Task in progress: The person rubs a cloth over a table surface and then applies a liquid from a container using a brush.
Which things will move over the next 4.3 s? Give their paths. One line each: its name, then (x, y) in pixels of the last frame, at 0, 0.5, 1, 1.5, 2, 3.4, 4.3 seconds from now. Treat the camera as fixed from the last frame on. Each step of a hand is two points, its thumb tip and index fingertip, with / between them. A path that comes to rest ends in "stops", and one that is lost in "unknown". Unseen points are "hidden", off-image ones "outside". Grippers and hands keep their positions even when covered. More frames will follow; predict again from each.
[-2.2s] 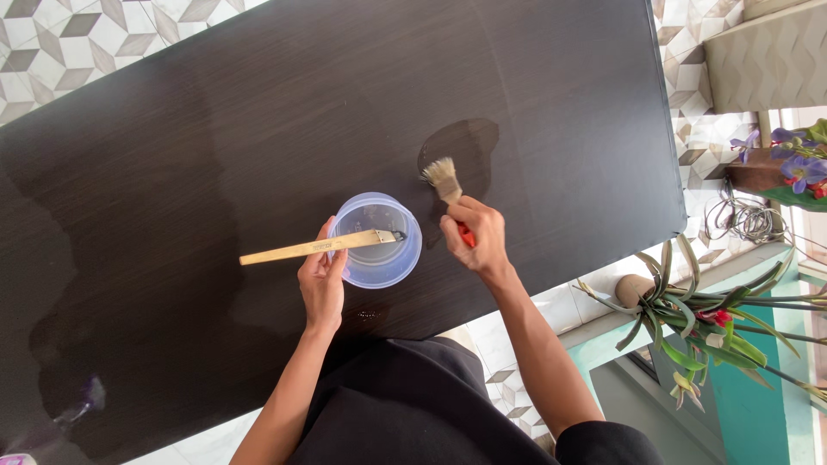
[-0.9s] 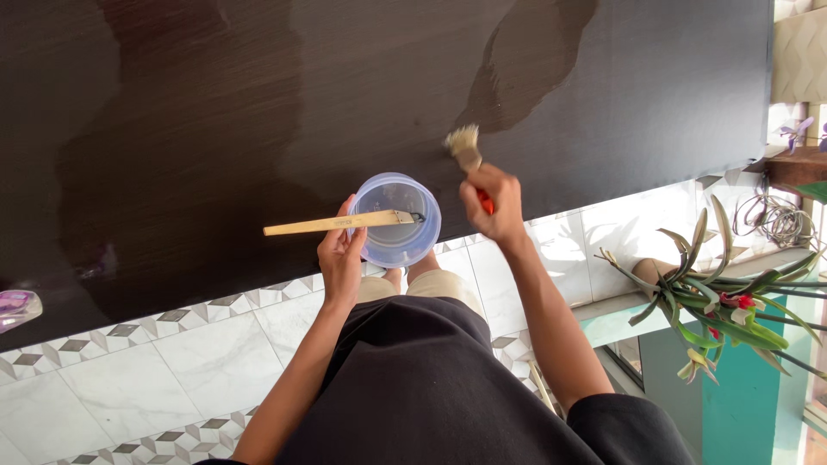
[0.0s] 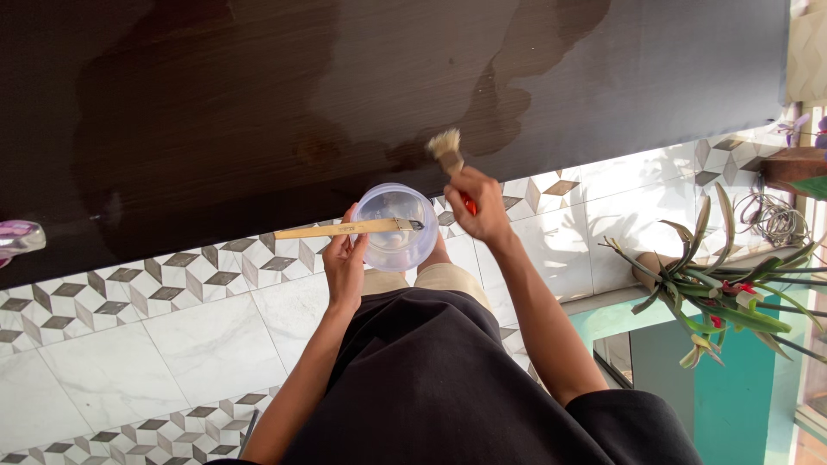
clear plastic container: (394, 227) (403, 234) (413, 227) (408, 236) (364, 238) (349, 232) (437, 196)
red-handled paintbrush: (454, 165) (468, 181) (492, 174) (465, 186) (414, 197) (441, 193) (529, 194)
long wooden-handled brush: (348, 229) (358, 237) (368, 232) (362, 245) (319, 248) (303, 231) (386, 187)
left hand: (366, 233)/(357, 206) (375, 241)/(366, 214) (385, 236)/(375, 215) (381, 244)/(368, 222) (338, 248)/(325, 226) (319, 235)/(314, 210) (407, 194)/(401, 165)
right hand: (453, 186)/(462, 195) (467, 200)/(473, 206) (494, 194)/(500, 200) (467, 209)/(471, 214) (417, 224)/(420, 225) (429, 207)/(434, 216) (518, 211)/(519, 220)

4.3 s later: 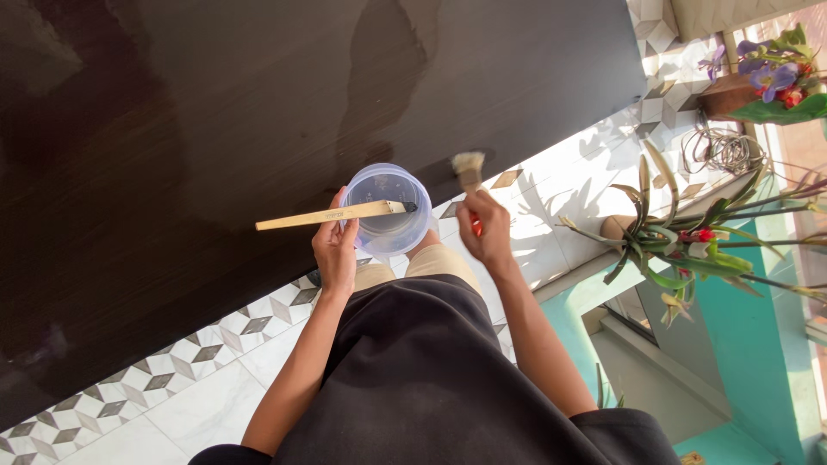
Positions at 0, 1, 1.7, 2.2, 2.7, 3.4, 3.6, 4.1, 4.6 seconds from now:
clear plastic container: (386, 211) (376, 205) (377, 216) (382, 208) (376, 211) (356, 218) (350, 217) (345, 223) (341, 224)
red-handled paintbrush: (472, 186) (437, 159) (460, 154) (446, 115) (433, 109) (394, 129) (395, 160) (403, 179) (406, 187)
long wooden-handled brush: (336, 216) (327, 215) (329, 232) (336, 230) (333, 237) (312, 238) (306, 234) (299, 238) (298, 240)
left hand: (357, 217)/(345, 191) (348, 216)/(334, 191) (350, 228)/(335, 206) (359, 224)/(340, 203) (353, 229)/(332, 211) (332, 233)/(312, 213) (326, 232)/(309, 211) (319, 235)/(301, 214) (317, 237)/(300, 217)
right hand: (465, 205)/(469, 213) (435, 187)/(443, 195) (453, 172)/(460, 180) (447, 133)/(456, 142) (432, 125)/(439, 135) (396, 149)/(406, 158) (402, 176)/(408, 180) (408, 194)/(415, 198) (411, 203)/(418, 207)

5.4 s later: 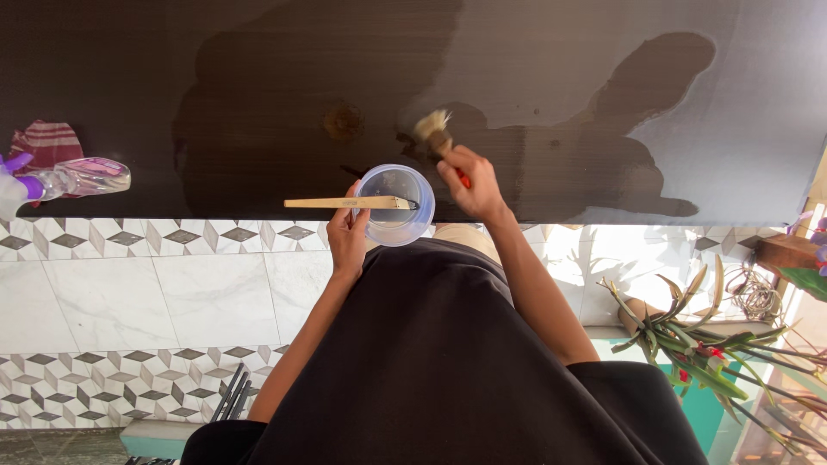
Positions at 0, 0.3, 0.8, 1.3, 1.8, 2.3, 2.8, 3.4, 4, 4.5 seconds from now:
clear plastic container: (394, 205) (395, 202) (395, 200) (398, 198) (399, 201) (397, 198) (401, 194) (411, 190) (409, 185) (397, 182)
red-handled paintbrush: (443, 145) (467, 139) (452, 124) (465, 112) (467, 126) (466, 133) (463, 153) (493, 138) (503, 105) (489, 96)
long wooden-handled brush: (350, 203) (351, 202) (352, 202) (354, 198) (356, 196) (354, 191) (355, 189) (365, 190) (363, 186) (350, 182)
left hand: (368, 208)/(359, 183) (368, 207)/(359, 182) (369, 204)/(359, 180) (373, 201)/(363, 177) (372, 201)/(366, 176) (372, 198)/(367, 170) (373, 194)/(368, 168) (383, 193)/(375, 166) (382, 190)/(372, 163) (370, 184)/(361, 158)
right hand: (446, 167)/(452, 174) (458, 155)/(463, 162) (441, 141)/(449, 153) (456, 135)/(463, 146) (461, 146)/(467, 156) (461, 152)/(469, 162) (466, 168)/(473, 176) (485, 152)/(492, 161) (491, 120)/(495, 128) (476, 113)/(481, 126)

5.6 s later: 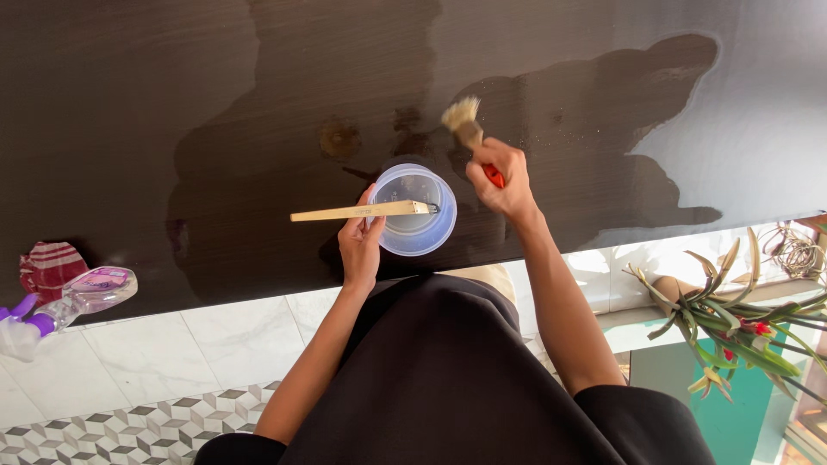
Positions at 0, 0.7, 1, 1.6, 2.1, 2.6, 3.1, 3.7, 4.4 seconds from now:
clear plastic container: (412, 209) (410, 205) (414, 203) (424, 203) (421, 199) (407, 204) (395, 206) (407, 214) (445, 214)
red-handled paintbrush: (472, 137) (485, 132) (449, 135) (488, 120) (487, 113) (486, 148) (469, 214) (469, 207) (526, 205)
long wooden-handled brush: (363, 212) (361, 211) (365, 208) (373, 210) (369, 205) (356, 203) (344, 193) (361, 193) (400, 199)
left hand: (384, 214)/(374, 187) (381, 212)/(369, 185) (386, 209)/(374, 183) (396, 208)/(385, 182) (392, 206)/(380, 178) (378, 208)/(369, 180) (365, 204)/(363, 173) (380, 206)/(382, 177) (418, 209)/(416, 180)
right hand: (477, 162)/(484, 171) (478, 153)/(485, 165) (457, 159)/(467, 167) (481, 139)/(494, 152) (479, 131)/(487, 147) (475, 171)/(481, 184) (461, 236)/(465, 247) (462, 229)/(467, 238) (514, 217)/(516, 226)

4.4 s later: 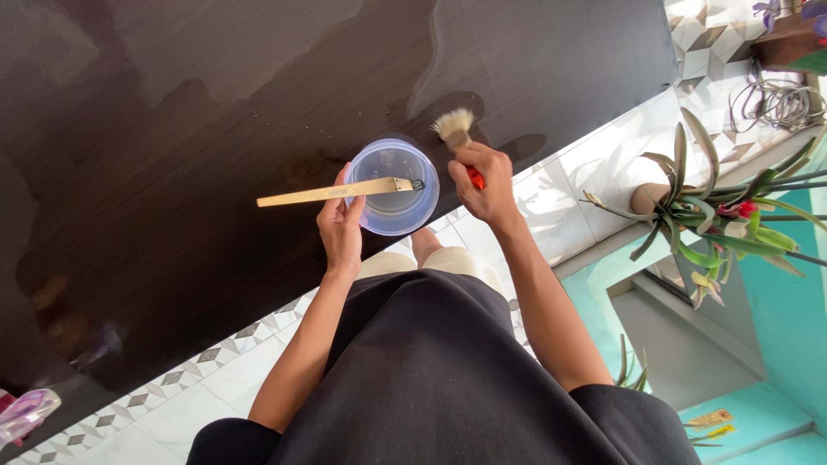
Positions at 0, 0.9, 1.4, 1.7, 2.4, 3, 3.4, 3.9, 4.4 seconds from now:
clear plastic container: (392, 187) (391, 198) (340, 189) (315, 180) (295, 179) (276, 183) (278, 183) (281, 185) (294, 187)
red-handled paintbrush: (461, 145) (453, 125) (379, 117) (364, 94) (338, 120) (328, 68) (332, 75) (347, 108) (354, 129)
long wooden-handled brush: (340, 191) (341, 217) (289, 209) (267, 198) (236, 186) (214, 192) (213, 188) (220, 191) (242, 201)
left hand: (362, 194)/(349, 165) (363, 214)/(343, 189) (313, 205)/(292, 181) (290, 194)/(268, 170) (262, 191)/(246, 163) (242, 195)/(229, 170) (242, 193)/(230, 168) (249, 195)/(236, 172) (270, 204)/(251, 181)
right hand: (454, 162)/(461, 170) (448, 146)/(459, 154) (379, 134)/(391, 144) (357, 113)/(371, 124) (336, 113)/(341, 131) (343, 72)/(349, 99) (347, 84)/(353, 105) (354, 108)/(363, 131) (358, 138)/(369, 153)

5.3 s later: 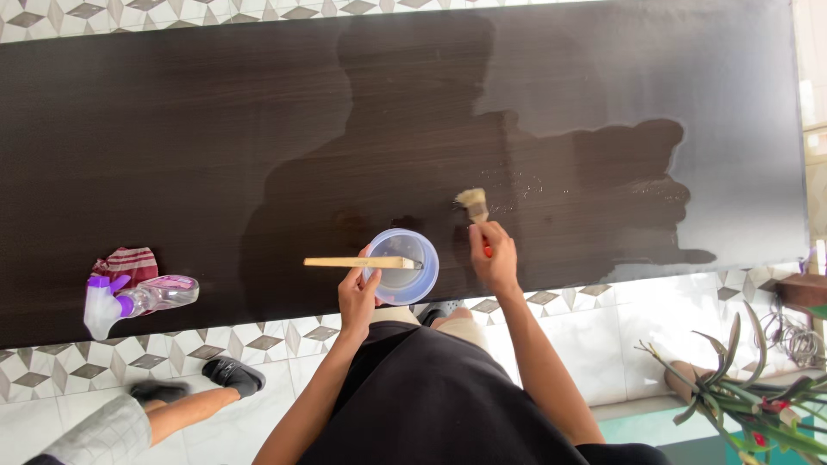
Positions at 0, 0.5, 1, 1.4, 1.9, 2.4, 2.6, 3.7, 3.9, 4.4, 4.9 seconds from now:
clear plastic container: (401, 267) (414, 266) (418, 262) (414, 253) (419, 250) (417, 245) (418, 246) (415, 235) stops
red-handled paintbrush: (479, 217) (464, 216) (471, 226) (485, 225) (502, 206) (503, 190) (462, 183) (467, 156) (490, 162) (484, 160) (470, 135)
long wooden-handled brush: (362, 262) (375, 257) (377, 259) (370, 255) (372, 254) (370, 247) (370, 249) (365, 240) stops
left hand: (380, 270)/(370, 245) (392, 269)/(384, 242) (397, 269)/(385, 241) (393, 265)/(380, 236) (396, 262)/(382, 233) (395, 256)/(379, 227) (395, 257)/(380, 228) (391, 248)/(373, 218) (391, 244)/(375, 214) (388, 244)/(372, 213) (392, 252)/(378, 216)
right hand: (471, 230)/(473, 234) (465, 229)/(470, 234) (477, 235)/(478, 248) (487, 231)/(484, 239) (496, 206)/(497, 222) (495, 190)/(499, 208) (465, 194)/(468, 205) (463, 171)/(467, 186) (480, 163)/(484, 182) (484, 158)/(487, 181) (477, 137)/(480, 160)

